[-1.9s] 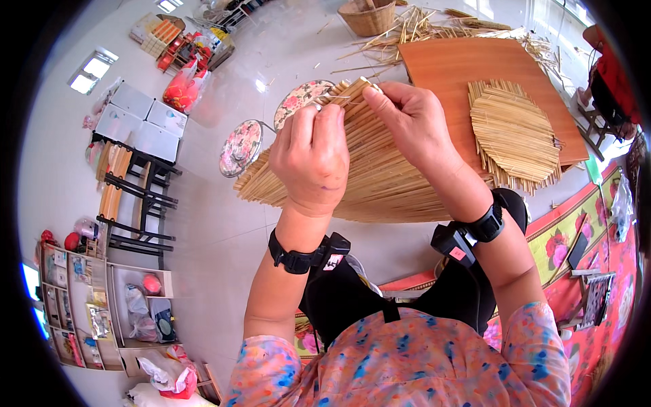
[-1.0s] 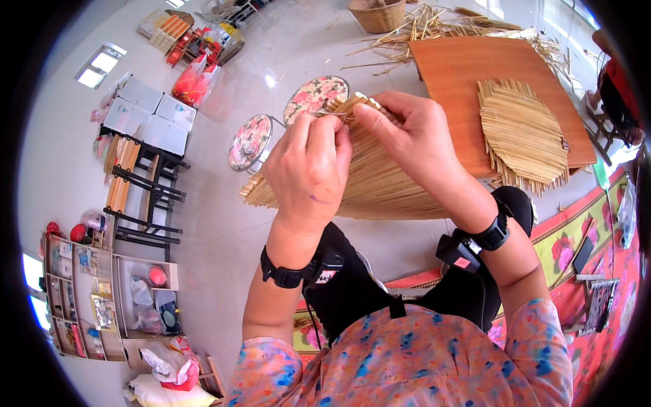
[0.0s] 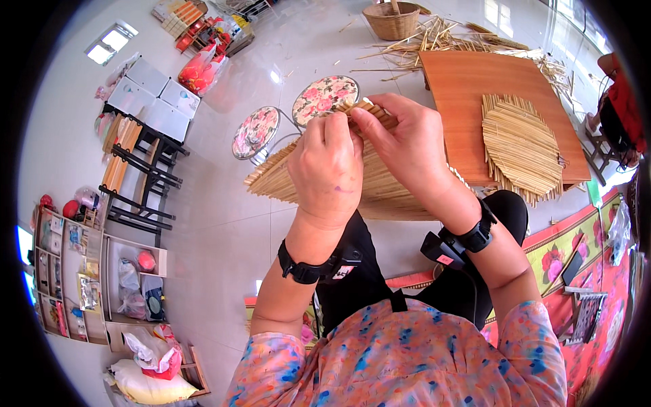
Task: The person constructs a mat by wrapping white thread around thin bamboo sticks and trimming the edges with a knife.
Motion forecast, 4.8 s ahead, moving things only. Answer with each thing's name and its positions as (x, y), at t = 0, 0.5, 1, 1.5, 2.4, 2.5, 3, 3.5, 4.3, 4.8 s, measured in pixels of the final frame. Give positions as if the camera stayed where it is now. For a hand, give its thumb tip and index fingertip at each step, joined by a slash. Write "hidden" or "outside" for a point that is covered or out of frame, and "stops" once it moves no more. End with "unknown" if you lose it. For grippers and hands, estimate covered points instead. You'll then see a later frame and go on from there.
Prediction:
large stitched bamboo stick mat: (372, 175) (362, 174) (363, 168) (323, 201) (323, 186) (324, 174) (331, 162) (331, 162) (322, 182) (316, 218)
white thread: (349, 114) (350, 115) (351, 117) (279, 191) (289, 181) (292, 160) (317, 124) (323, 118) (295, 167) (266, 239)
left hand: (350, 130)/(345, 129) (338, 128)/(333, 126) (336, 135)/(324, 105) (292, 203)/(276, 178) (296, 188)/(284, 166) (298, 167)/(288, 147) (320, 139)/(305, 117) (326, 131)/(307, 114) (309, 175)/(294, 155) (285, 240)/(273, 223)
right hand: (355, 115)/(368, 103) (355, 111)/(365, 106) (384, 108)/(379, 101) (351, 167)/(333, 153) (309, 161)/(316, 174) (312, 142)/(315, 154) (320, 107)/(342, 116) (327, 99)/(345, 99) (345, 179)/(349, 164) (326, 246)/(320, 231)

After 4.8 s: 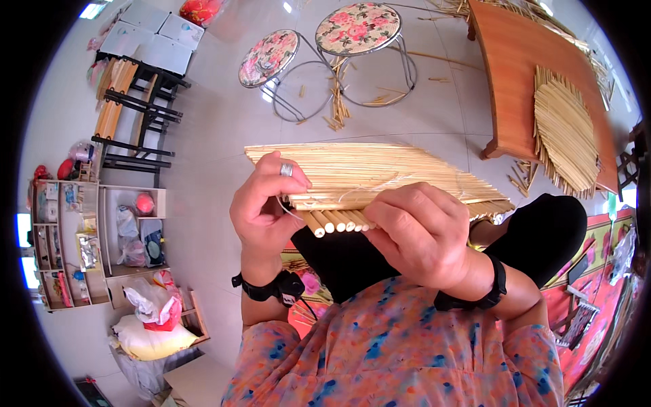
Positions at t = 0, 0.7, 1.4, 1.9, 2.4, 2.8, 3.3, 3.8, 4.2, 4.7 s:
large stitched bamboo stick mat: (366, 181) (386, 103) (400, 92) (405, 88) (385, 95) (381, 110) (380, 105) (376, 110) stops
metal scissors: hidden hidden hidden hidden (278, 211) (319, 132) (387, 114) (362, 129) (358, 123) (377, 111)
white thread: (290, 209) (409, 24) hidden hidden (412, 14) (414, 28) (415, 25) (411, 22) (410, 25) (408, 29)
left hand: (317, 207)/(301, 183) (339, 27)/outside (329, 264)/(325, 261) (339, 263)/(333, 264) (268, 204)/(275, 195) (328, 138)/(318, 94) (401, 120)/(379, 87) (380, 115)/(355, 78) (387, 112)/(363, 85) (412, 97)/(393, 83)
right hand: (376, 222)/(376, 205) (444, 23)/(457, 40) unknown

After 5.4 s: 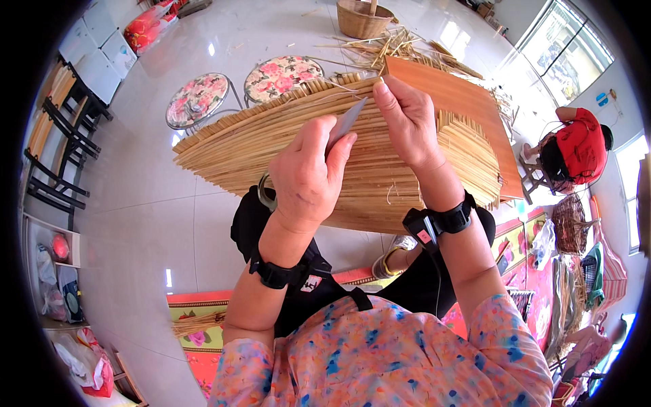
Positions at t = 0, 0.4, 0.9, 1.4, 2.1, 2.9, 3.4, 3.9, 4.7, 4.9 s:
large stitched bamboo stick mat: (320, 155) (319, 156) (316, 156) (316, 156) (313, 157) (312, 159) (313, 159) (330, 167) (267, 212) (278, 201)
metal scissors: (321, 150) (316, 152) (317, 152) (314, 154) (308, 158) (308, 157) (311, 155) (301, 159) hidden hidden
white thread: (348, 90) (346, 91) (342, 95) (342, 93) (336, 97) (334, 100) (335, 102) (320, 119) (309, 227) (307, 230)
left hand: (349, 135)/(334, 127) (344, 137)/(328, 133) (344, 139)/(329, 132) (340, 139)/(325, 134) (333, 145)/(319, 139) (334, 145)/(319, 137) (338, 142)/(323, 135) (320, 161)/(303, 147) (267, 255)/(251, 240) (268, 256)/(252, 242)
right hand: (373, 85)/(376, 101) (372, 84)/(376, 101) (370, 88)/(372, 106) (369, 87)/(369, 103) (363, 89)/(359, 101) (363, 93)/(357, 104) (361, 94)/(358, 106) (347, 123)/(344, 116) (324, 249)/(310, 216) (316, 233)/(315, 223)

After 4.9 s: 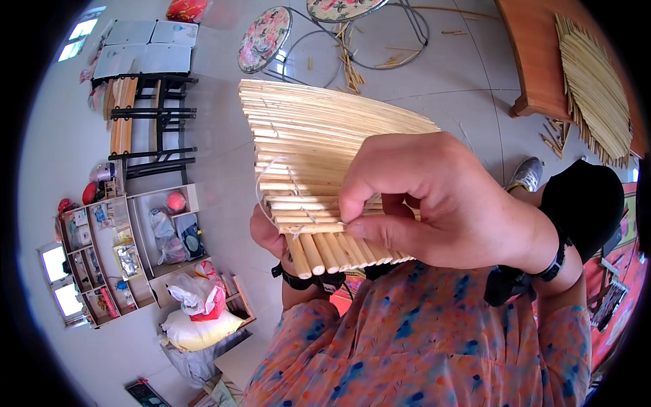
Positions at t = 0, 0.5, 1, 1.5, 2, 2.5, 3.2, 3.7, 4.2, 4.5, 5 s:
large stitched bamboo stick mat: (328, 165) (320, 160) (335, 163) (329, 140) (353, 130) (369, 118) (365, 123) (403, 93) (402, 74) (367, 85) (369, 108)
metal scissors: hidden hidden (334, 194) (347, 177) (338, 156) (321, 130) (340, 140) (284, 141) hidden hidden hidden
white thread: (344, 223) (345, 211) (366, 168) (365, 136) (394, 99) (399, 61) (404, 72) (411, 49) (417, 26) (420, 14) (384, 40)
left hand: (328, 225)/(315, 205) (325, 227)/(309, 203) (357, 203)/(329, 177) (379, 185)/(358, 160) (399, 155)/(371, 127) (371, 117)/(344, 102) (404, 130)/(376, 108) (306, 134)/(296, 127) (358, 212)/(354, 210) (355, 207)/(347, 204) (328, 125)/(294, 108)
right hand: (360, 224)/(356, 212) (372, 201)/(356, 199) (391, 161)/(375, 177) (390, 218)/(396, 141) (440, 125)/(431, 86) (447, 82)/(440, 41) (447, 85)/(435, 48) outside (539, 5)/outside (454, 20)/(453, 0) (429, 54)/(429, 29)

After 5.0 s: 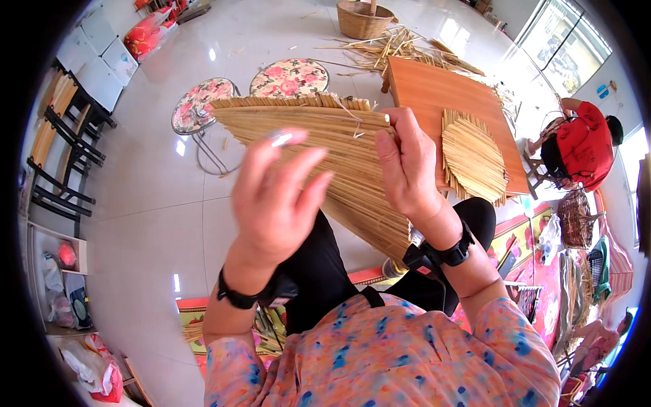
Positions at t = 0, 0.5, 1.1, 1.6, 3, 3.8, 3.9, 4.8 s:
large stitched bamboo stick mat: (336, 163) (346, 175) (342, 172) (337, 167) (336, 160) (324, 154) (329, 154) (346, 168)
white thread: (356, 124) (354, 139) (350, 141) (339, 140) (344, 155) (363, 161) (367, 161) (359, 123)
left hand: (308, 170)/(307, 147) (350, 171)/(346, 165) (346, 156)/(350, 139) (323, 174)/(315, 142) (300, 144)/(278, 141) (369, 232)/(362, 232) (363, 259)/(360, 255) (348, 122)/(347, 113)
right hand: (379, 135)/(381, 122) (371, 152)/(375, 136) (373, 146)/(378, 133) (373, 148)/(376, 136) (380, 143)/(385, 132) (384, 136)/(386, 126) stops

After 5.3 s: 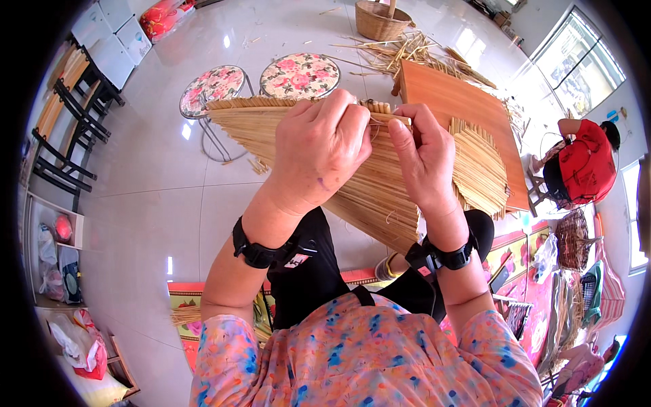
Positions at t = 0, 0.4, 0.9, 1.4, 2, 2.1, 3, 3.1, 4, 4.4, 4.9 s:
large stitched bamboo stick mat: (346, 171) (345, 172) (346, 174) (354, 156) (351, 165) (350, 164) (294, 163) (277, 169) (244, 252) (258, 237) (384, 184)
white thread: (374, 127) (370, 131) (372, 136) (377, 135) (378, 134) (376, 127) (311, 181) (299, 197) (292, 278) (315, 259) (411, 204)
left hand: (356, 124)/(358, 123) (355, 125)/(354, 128) (361, 143)/(357, 137) (331, 127)/(328, 118) (336, 117)/(338, 119) (333, 120)/(333, 123) (243, 157)/(265, 151) (234, 164)/(262, 158) (199, 323)/(180, 255) (215, 322)/(183, 237) (348, 249)/(333, 195)
right hand: (388, 121)/(395, 119) (382, 124)/(389, 119) (388, 123)/(393, 124) (408, 111)/(409, 113) (403, 118)/(405, 120) (402, 119)/(408, 125) (328, 186)/(338, 169) (315, 200)/(324, 183) (277, 338)/(252, 339) (326, 339)/(320, 319) (391, 235)/(376, 223)

